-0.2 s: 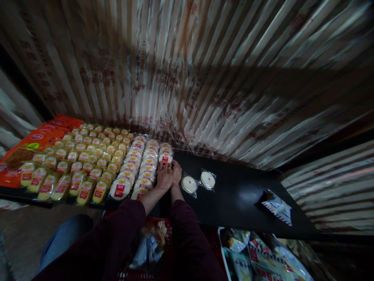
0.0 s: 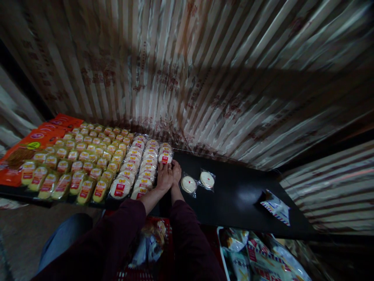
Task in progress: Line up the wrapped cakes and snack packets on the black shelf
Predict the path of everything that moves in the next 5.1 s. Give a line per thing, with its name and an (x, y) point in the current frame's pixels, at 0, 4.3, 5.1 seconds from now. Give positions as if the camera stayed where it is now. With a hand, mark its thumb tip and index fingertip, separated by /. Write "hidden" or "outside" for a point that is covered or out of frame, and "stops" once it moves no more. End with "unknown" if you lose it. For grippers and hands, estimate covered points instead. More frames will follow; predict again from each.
round white wrapped cake with red label: (165, 158) (162, 166) (162, 166)
round white wrapped cake with red label: hidden (134, 240) (133, 249)
left hand: (169, 169)/(170, 164) (128, 246)/(125, 244) (128, 249)/(127, 250)
right hand: (170, 166)/(171, 161) (144, 256)/(150, 238) (141, 254)/(142, 246)

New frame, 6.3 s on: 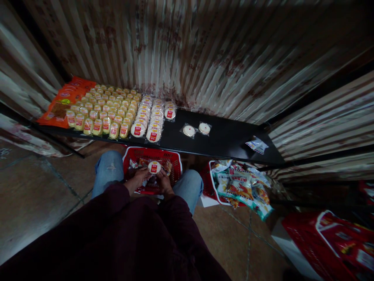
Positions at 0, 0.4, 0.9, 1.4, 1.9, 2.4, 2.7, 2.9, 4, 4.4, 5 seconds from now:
round white wrapped cake with red label: (154, 167) (154, 167) (155, 169) (156, 169) (157, 168) (152, 166) (151, 167) (152, 169) (159, 167) (164, 164) (171, 150)

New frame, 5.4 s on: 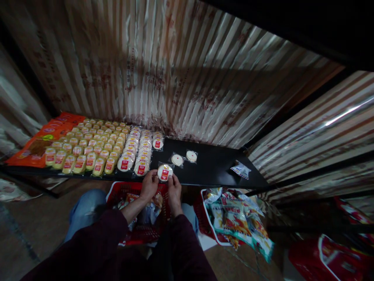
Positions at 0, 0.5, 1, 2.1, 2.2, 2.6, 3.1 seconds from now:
round white wrapped cake with red label: (165, 173) (164, 159) (162, 150) (159, 148) stops
left hand: (156, 177)/(158, 172) (160, 165)/(160, 159) (163, 157)/(162, 153) (162, 154)/(164, 152) (162, 154)/(164, 152) (162, 155)/(163, 153) (164, 160)/(168, 155)
right hand: (170, 176)/(169, 172) (169, 162)/(167, 159) unknown

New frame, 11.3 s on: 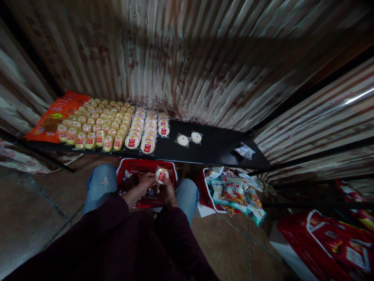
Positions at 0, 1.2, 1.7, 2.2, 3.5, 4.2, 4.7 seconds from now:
round white wrapped cake with red label: (162, 176) (168, 169) (170, 159) (171, 145) (165, 132) stops
left hand: (159, 177)/(155, 176) (163, 173)/(162, 171) (163, 163)/(163, 160) (166, 155)/(164, 146) (170, 141)/(169, 136) stops

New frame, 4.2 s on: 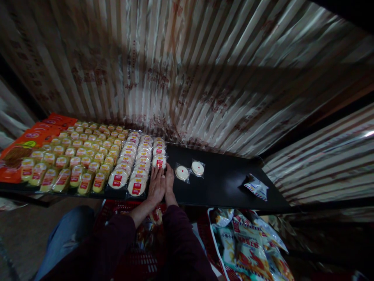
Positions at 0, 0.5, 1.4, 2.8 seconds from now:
left hand: (163, 177)/(164, 169) (162, 177)/(164, 169) (161, 183)/(162, 170) (164, 187)/(166, 177)
right hand: (164, 172)/(165, 164) (165, 172)/(166, 165) (165, 160)/(167, 158) (169, 168)/(168, 164)

